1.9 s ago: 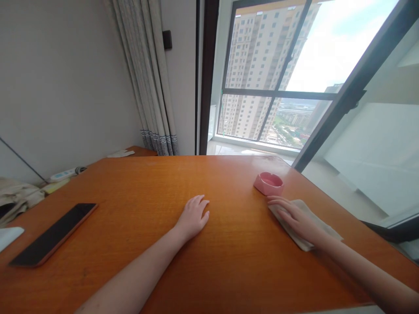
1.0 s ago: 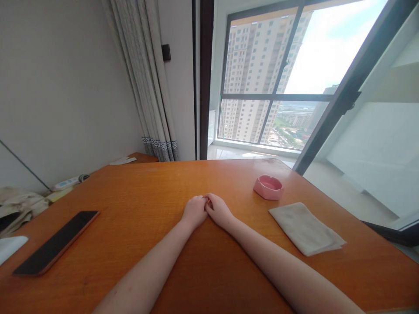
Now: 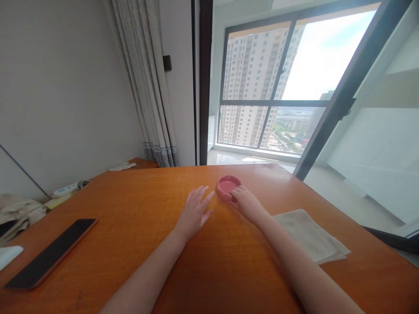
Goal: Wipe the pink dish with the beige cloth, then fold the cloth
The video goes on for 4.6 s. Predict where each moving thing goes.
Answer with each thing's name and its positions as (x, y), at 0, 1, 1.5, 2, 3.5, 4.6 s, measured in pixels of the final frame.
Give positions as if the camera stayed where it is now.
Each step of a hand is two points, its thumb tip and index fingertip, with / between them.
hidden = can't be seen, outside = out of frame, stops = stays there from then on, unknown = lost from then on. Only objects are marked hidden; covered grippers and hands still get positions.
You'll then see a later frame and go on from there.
pink dish: (228, 188) (132, 199) (130, 202) (130, 202) (130, 202) (197, 196)
beige cloth: (310, 235) (299, 237) (210, 243) (126, 243) (101, 248) (101, 248)
left hand: (209, 210)/(213, 197) (139, 208)/(135, 209) (171, 207)/(171, 199) (155, 256)/(164, 250) (213, 217)/(220, 211) (200, 209)/(201, 208)
right hand: (230, 201)/(231, 202) (282, 212)/(277, 206) (217, 221)/(216, 222) (213, 208)/(211, 202) (213, 211)/(207, 208) (219, 192)/(214, 191)

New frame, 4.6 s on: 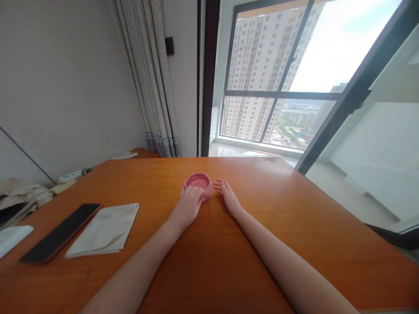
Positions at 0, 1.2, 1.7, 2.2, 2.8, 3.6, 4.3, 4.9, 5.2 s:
pink dish: (198, 185) (209, 202) (209, 202) (208, 193) (198, 192) (199, 187) (198, 187) (197, 189) (202, 185)
beige cloth: (105, 230) hidden (222, 182) (207, 205) (203, 201) (206, 200) (201, 202) (199, 208) (203, 202)
right hand: (220, 183)/(215, 182) (218, 185)/(214, 182) (227, 180)/(222, 173) (204, 212)/(208, 210) (200, 204)/(201, 209) (199, 205)/(196, 205) (199, 207)/(196, 205) (200, 208)/(196, 205) (202, 204)/(198, 203)

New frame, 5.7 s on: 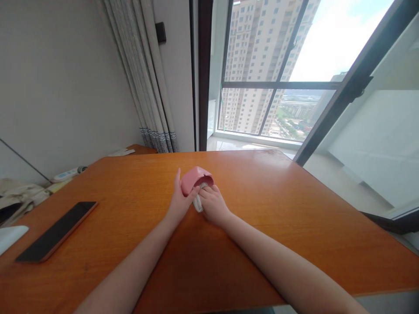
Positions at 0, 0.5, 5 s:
pink dish: (196, 181) hidden (197, 193)
beige cloth: (199, 199) (200, 194) (205, 182)
right hand: (197, 201)/(194, 199) (199, 199)/(197, 198) (210, 192)/(205, 188)

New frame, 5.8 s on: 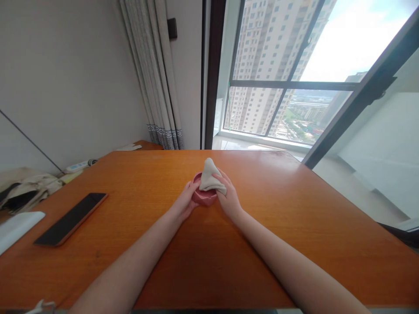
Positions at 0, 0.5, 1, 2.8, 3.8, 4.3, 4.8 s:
pink dish: (204, 191) (200, 183) (209, 184) (202, 189) (201, 185) (201, 187) (204, 190)
beige cloth: (211, 177) (224, 174) (225, 172) (217, 177) stops
left hand: (204, 182)/(207, 178) (194, 178)/(197, 175) (191, 176)/(197, 177) (195, 179)/(198, 177) (189, 176)/(197, 175) (193, 179)/(196, 176) (195, 180)/(198, 180)
right hand: (216, 190)/(210, 177) (225, 176)/(221, 167) (221, 178)/(217, 166) (214, 183)/(210, 173) (215, 186)/(212, 172) (214, 183)/(211, 173) (215, 182)/(211, 174)

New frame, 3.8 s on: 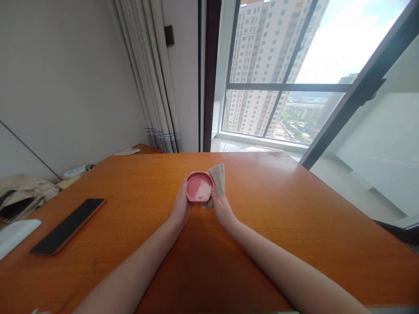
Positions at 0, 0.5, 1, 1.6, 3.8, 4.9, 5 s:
pink dish: (200, 188) (200, 190) (203, 193) (202, 192) (199, 191) (191, 184) (189, 183)
beige cloth: (217, 181) (216, 182) (216, 179) (218, 178) (211, 204) hidden hidden
left hand: (188, 180)/(196, 178) (191, 182)/(195, 179) (194, 183)/(197, 183) (194, 184)/(196, 182) (189, 181)/(190, 178) (181, 180)/(183, 176) (179, 180)/(181, 176)
right hand: (213, 188)/(211, 175) (212, 186)/(210, 175) (214, 184)/(210, 177) (217, 180)/(209, 178) (212, 183)/(204, 183) unknown

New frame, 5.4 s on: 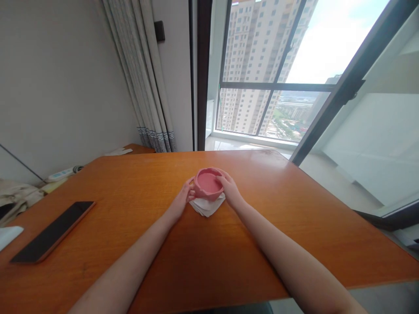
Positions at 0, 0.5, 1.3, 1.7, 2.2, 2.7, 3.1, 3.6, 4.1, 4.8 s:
pink dish: (209, 183) (263, 175) stops
beige cloth: (207, 204) (207, 196) (210, 203) (204, 203) (196, 193) (196, 191) (199, 192) (194, 192) (193, 194) (196, 195)
left hand: (192, 184)/(198, 180) (207, 219)/(208, 208) (197, 193)/(197, 197) (199, 198)/(199, 204) (160, 181)/(157, 182) (189, 198)/(191, 189) (187, 195)/(187, 187) (171, 199)/(163, 202) (176, 183)/(175, 179) (211, 207)/(214, 200)
right hand: (218, 177)/(214, 169) (272, 171)/(272, 167) unknown

